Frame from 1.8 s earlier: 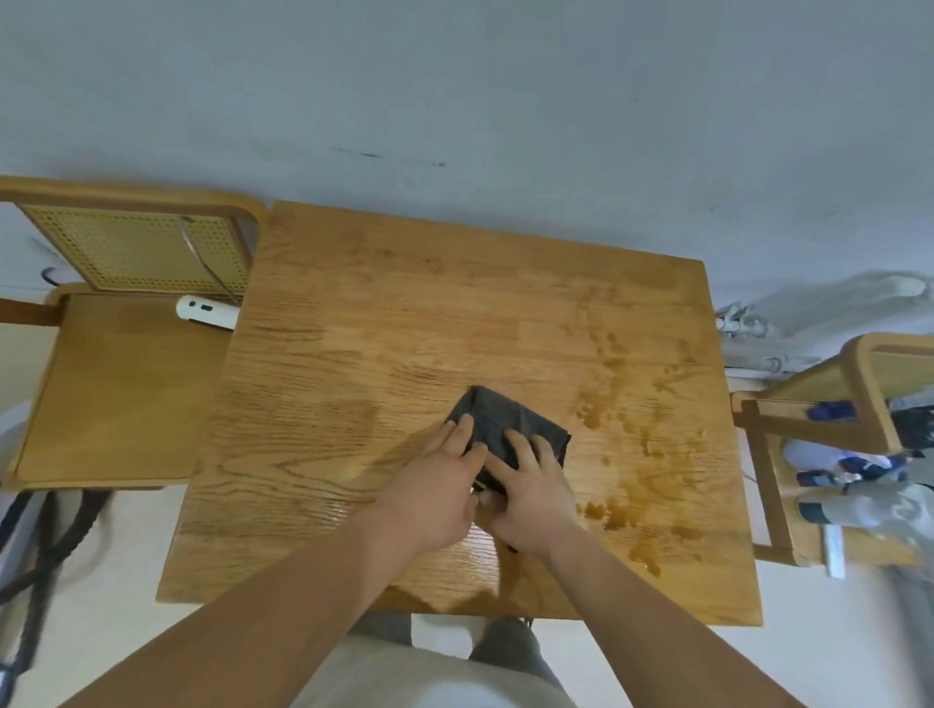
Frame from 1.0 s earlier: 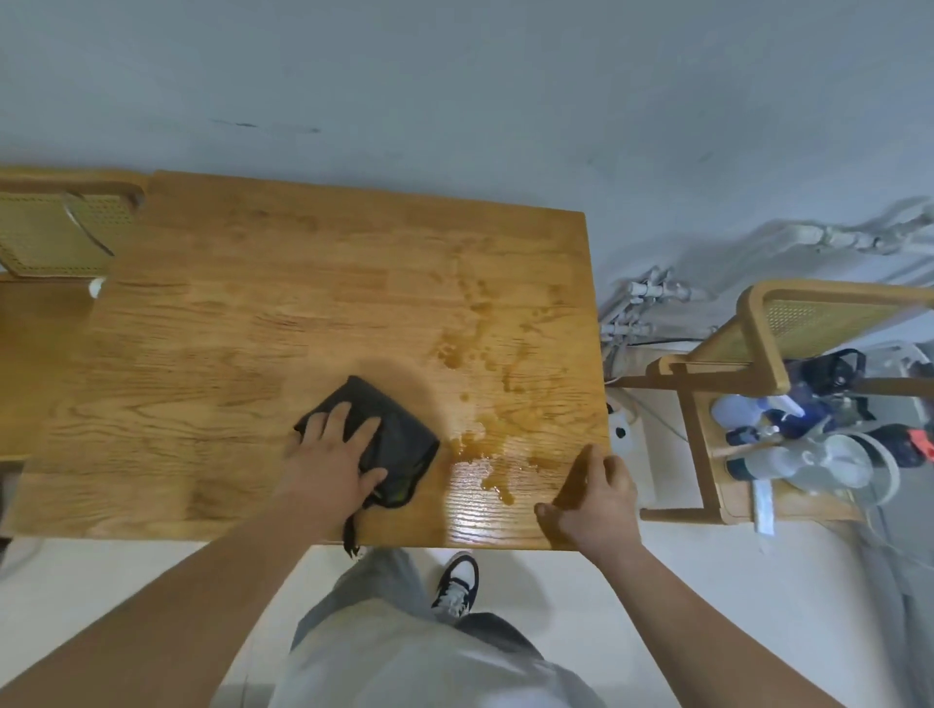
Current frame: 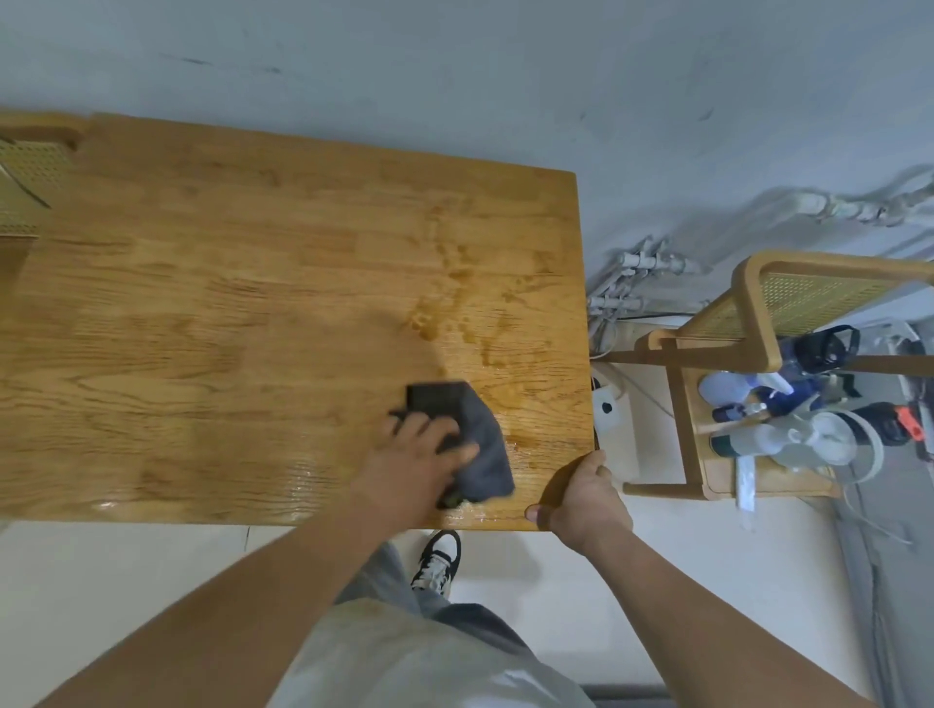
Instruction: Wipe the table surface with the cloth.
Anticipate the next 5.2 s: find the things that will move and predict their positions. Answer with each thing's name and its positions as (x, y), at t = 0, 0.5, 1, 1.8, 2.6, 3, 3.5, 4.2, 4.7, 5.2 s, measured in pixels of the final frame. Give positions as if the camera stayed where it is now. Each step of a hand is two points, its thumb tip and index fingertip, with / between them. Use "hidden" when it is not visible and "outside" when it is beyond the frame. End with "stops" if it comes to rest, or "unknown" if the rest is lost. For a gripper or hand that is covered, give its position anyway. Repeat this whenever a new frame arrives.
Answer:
dark gray cloth: (458, 442) (474, 441) (522, 448) (560, 430) (492, 457) (417, 438) (393, 312) (462, 339) (496, 302) (527, 212)
left hand: (446, 475)/(467, 443) (464, 476)/(483, 442) (506, 480)/(533, 456) (562, 473)/(579, 436) (475, 499)/(504, 465) (397, 485)/(426, 444) (406, 352)/(417, 310) (446, 366)/(478, 344) (485, 319)/(509, 303) (532, 229)/(543, 207)
right hand: (531, 507)/(608, 447) (531, 509)/(608, 447) (533, 507)/(603, 445) (534, 516)/(580, 467) (581, 471)/(588, 471) (507, 390)/(566, 342) (502, 373)/(580, 316) (515, 370)/(576, 314) (547, 357)/(592, 291) (551, 354)/(588, 294)

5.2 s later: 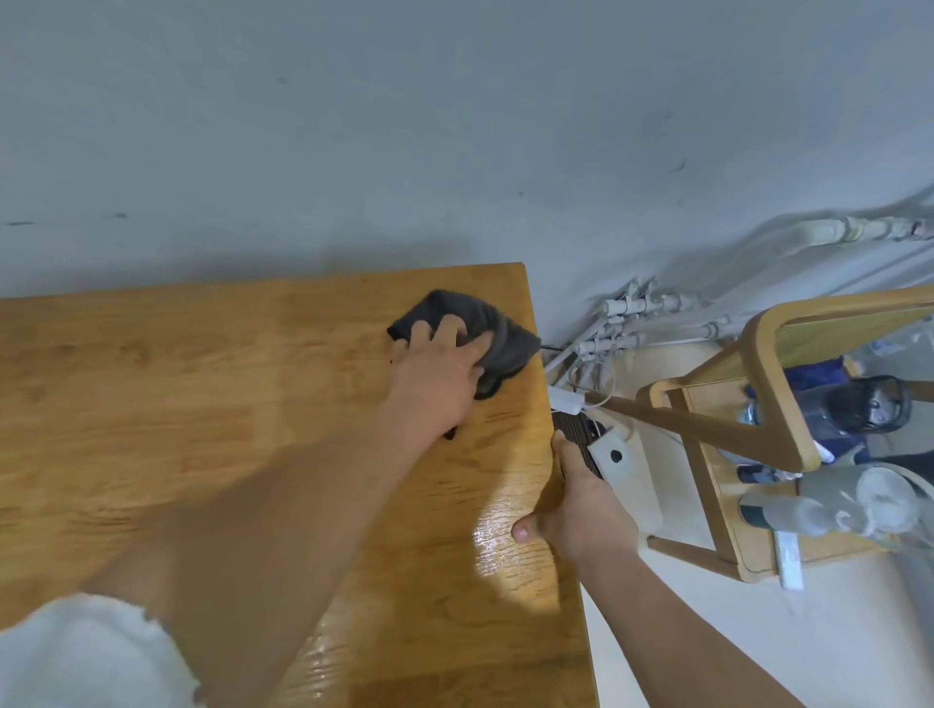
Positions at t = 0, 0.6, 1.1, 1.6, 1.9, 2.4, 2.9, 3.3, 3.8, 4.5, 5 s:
dark gray cloth: (467, 340) (467, 450) (377, 495) (338, 332) (445, 334) (486, 256) (365, 297) (453, 353) (523, 626) outside outside
left hand: (476, 363)/(487, 329) (463, 499)/(486, 460) (361, 551)/(388, 513) (354, 368)/(360, 324) (439, 357)/(460, 335) (492, 268)/(504, 253) (376, 328)/(380, 299) (468, 380)/(482, 345) (517, 696)/(553, 653) outside outside
right hand: (521, 537)/(560, 433) (529, 533)/(564, 429) (477, 474)/(517, 417) (482, 446)/(553, 348) (483, 437)/(550, 346) (486, 437)/(554, 344) (487, 438)/(553, 345) (484, 450)/(552, 382) (617, 690)/(596, 683) outside outside

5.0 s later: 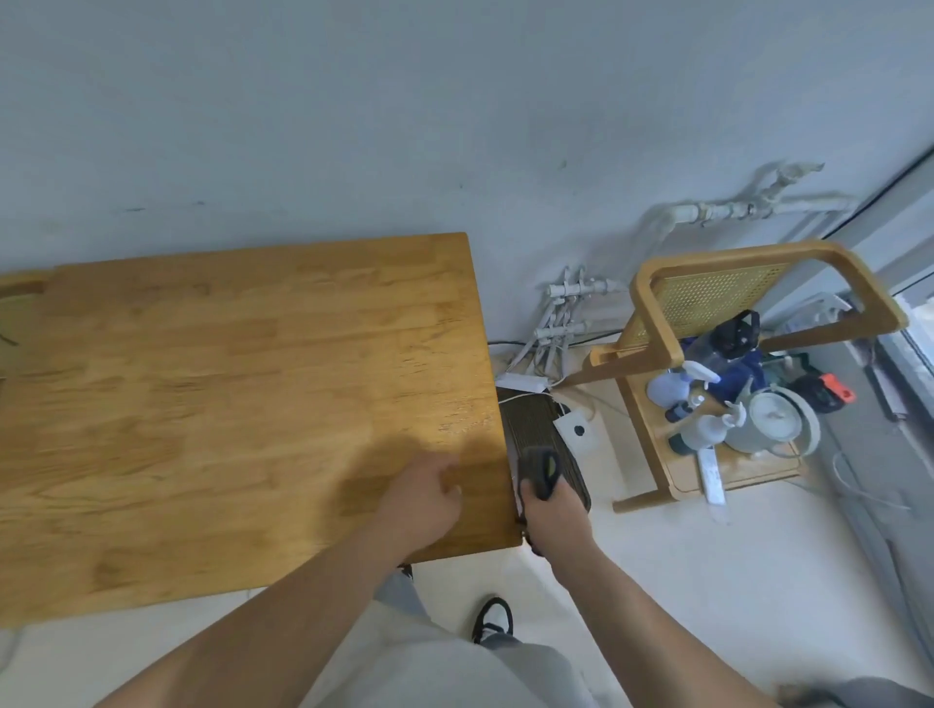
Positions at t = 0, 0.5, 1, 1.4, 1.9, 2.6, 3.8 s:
dark gray cloth: (539, 474) (512, 438) (522, 443) (503, 465) (491, 401) (464, 235) (512, 471)
left hand: (460, 485)/(462, 458) (429, 442)/(432, 410) (505, 425)/(507, 414) (470, 444)/(482, 432) (431, 390)/(416, 319) (422, 383)/(417, 313) (431, 435)/(438, 385)
right hand: (526, 483)/(522, 487) (506, 443)/(501, 444) (534, 430)/(531, 429) (487, 462)/(498, 452) (479, 398)/(503, 389) (454, 234)/(474, 237) (499, 470)/(514, 468)

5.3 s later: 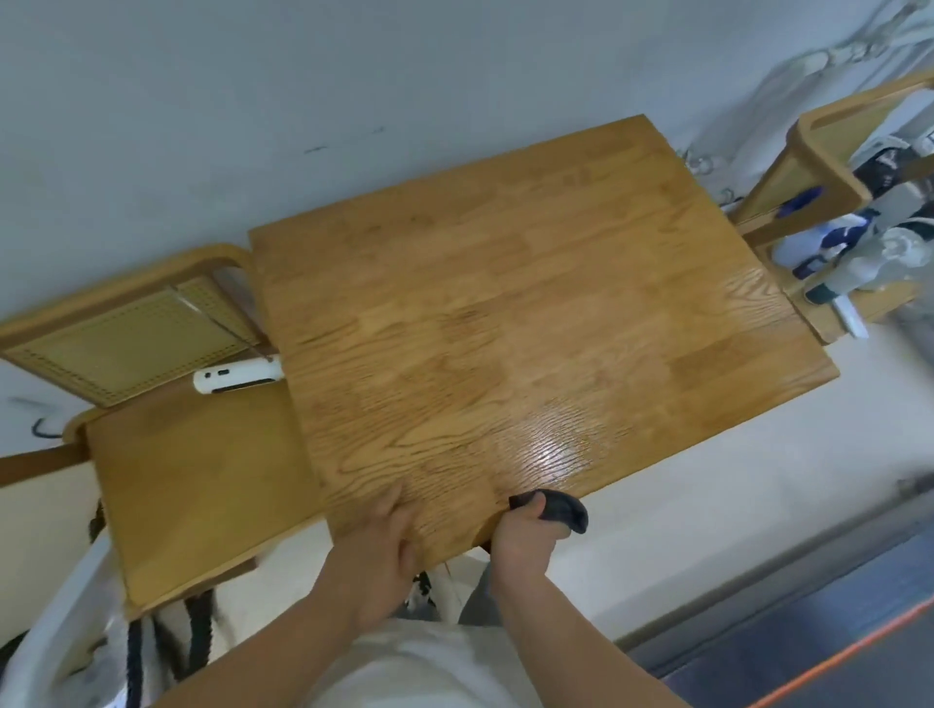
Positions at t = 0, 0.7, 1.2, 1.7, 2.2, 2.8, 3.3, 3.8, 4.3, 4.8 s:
dark gray cloth: (552, 509) (326, 634) (328, 618) (307, 608) (321, 549) (349, 546) (317, 442) (312, 413) (269, 295) (273, 230)
left hand: (413, 534)/(425, 493) (315, 695)/(313, 594) (294, 651)/(306, 625) (278, 592)/(281, 538) (344, 559)/(332, 551) (350, 569)/(334, 564) (319, 457)/(292, 460) (308, 425)/(286, 426) (271, 297)/(269, 314) (260, 214)/(263, 229)
right hand: (539, 497)/(544, 528) (342, 599)/(324, 618) (369, 567)/(363, 604) (299, 597)/(297, 566) (337, 523)/(346, 534) (372, 501)/(367, 468) (384, 446)/(378, 411) (318, 364)/(304, 308) (324, 308)/(297, 232) (328, 308)/(297, 231)

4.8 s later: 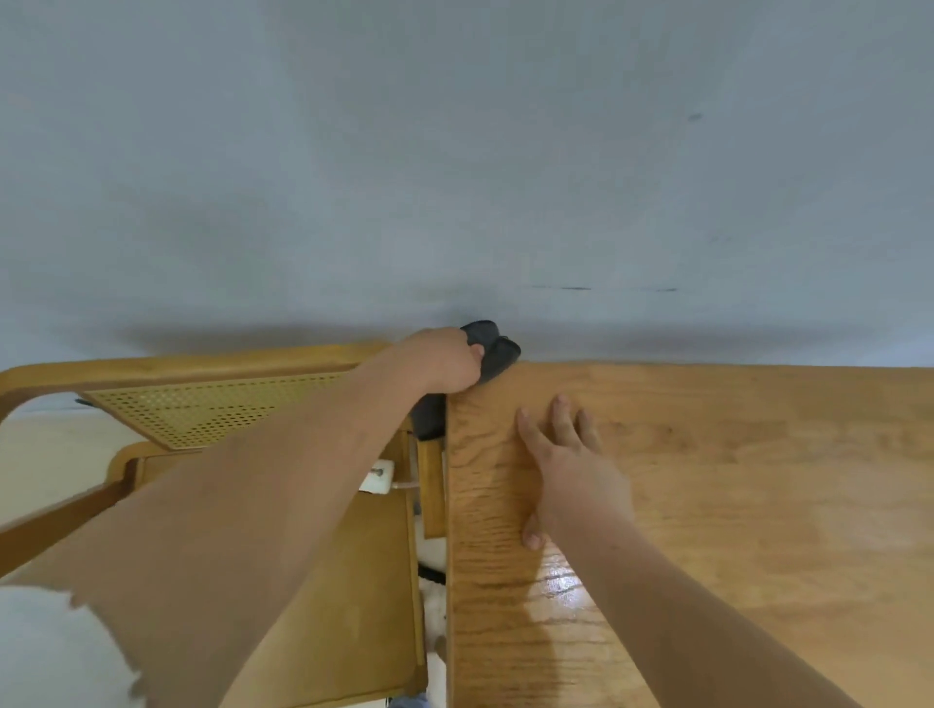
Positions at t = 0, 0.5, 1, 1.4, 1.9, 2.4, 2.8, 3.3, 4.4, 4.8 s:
dark gray cloth: (479, 362) (525, 364) (467, 368) (508, 380) (700, 632) (554, 543) (523, 383) (661, 367) (617, 359) (854, 368)
left hand: (476, 344)/(460, 348) (521, 355)/(499, 369) (449, 391)/(446, 368) (500, 403)/(506, 361) (677, 700)/(695, 644) (568, 588)/(551, 525) (528, 415)/(525, 368) (645, 370)/(629, 356) (621, 371)/(587, 356) (850, 383)/(817, 355)
right hand: (535, 536)/(523, 396) (532, 534)/(526, 394) (533, 534)/(525, 394) (523, 537)/(556, 426) (746, 606)/(708, 543) (683, 566)/(676, 439) (670, 526)/(645, 386) (667, 521)/(642, 390) (738, 508)/(717, 402) (893, 499)/(878, 403)

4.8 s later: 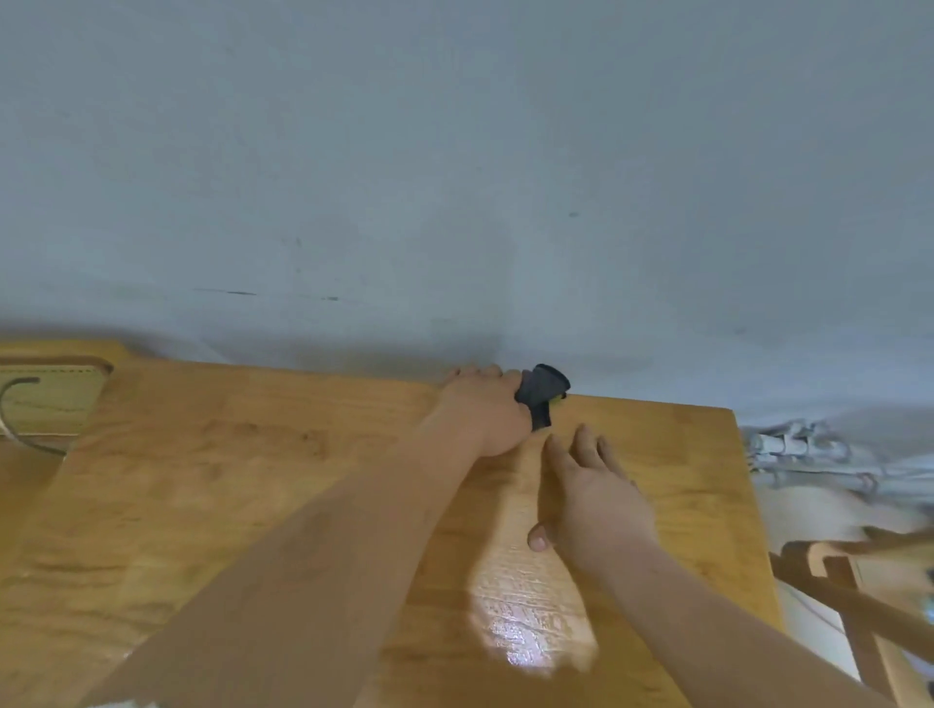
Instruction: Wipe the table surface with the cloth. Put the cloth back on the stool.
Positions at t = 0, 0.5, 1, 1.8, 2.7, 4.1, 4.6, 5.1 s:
dark gray cloth: (536, 391) (400, 369) (592, 395) (802, 639) outside hidden hidden hidden
left hand: (512, 405)/(513, 377) (387, 372)/(378, 377) (594, 406)/(565, 385) outside/(811, 668) outside unknown
right hand: (532, 538)/(552, 431) (537, 534)/(553, 424) (559, 520)/(571, 457) outside outside unknown

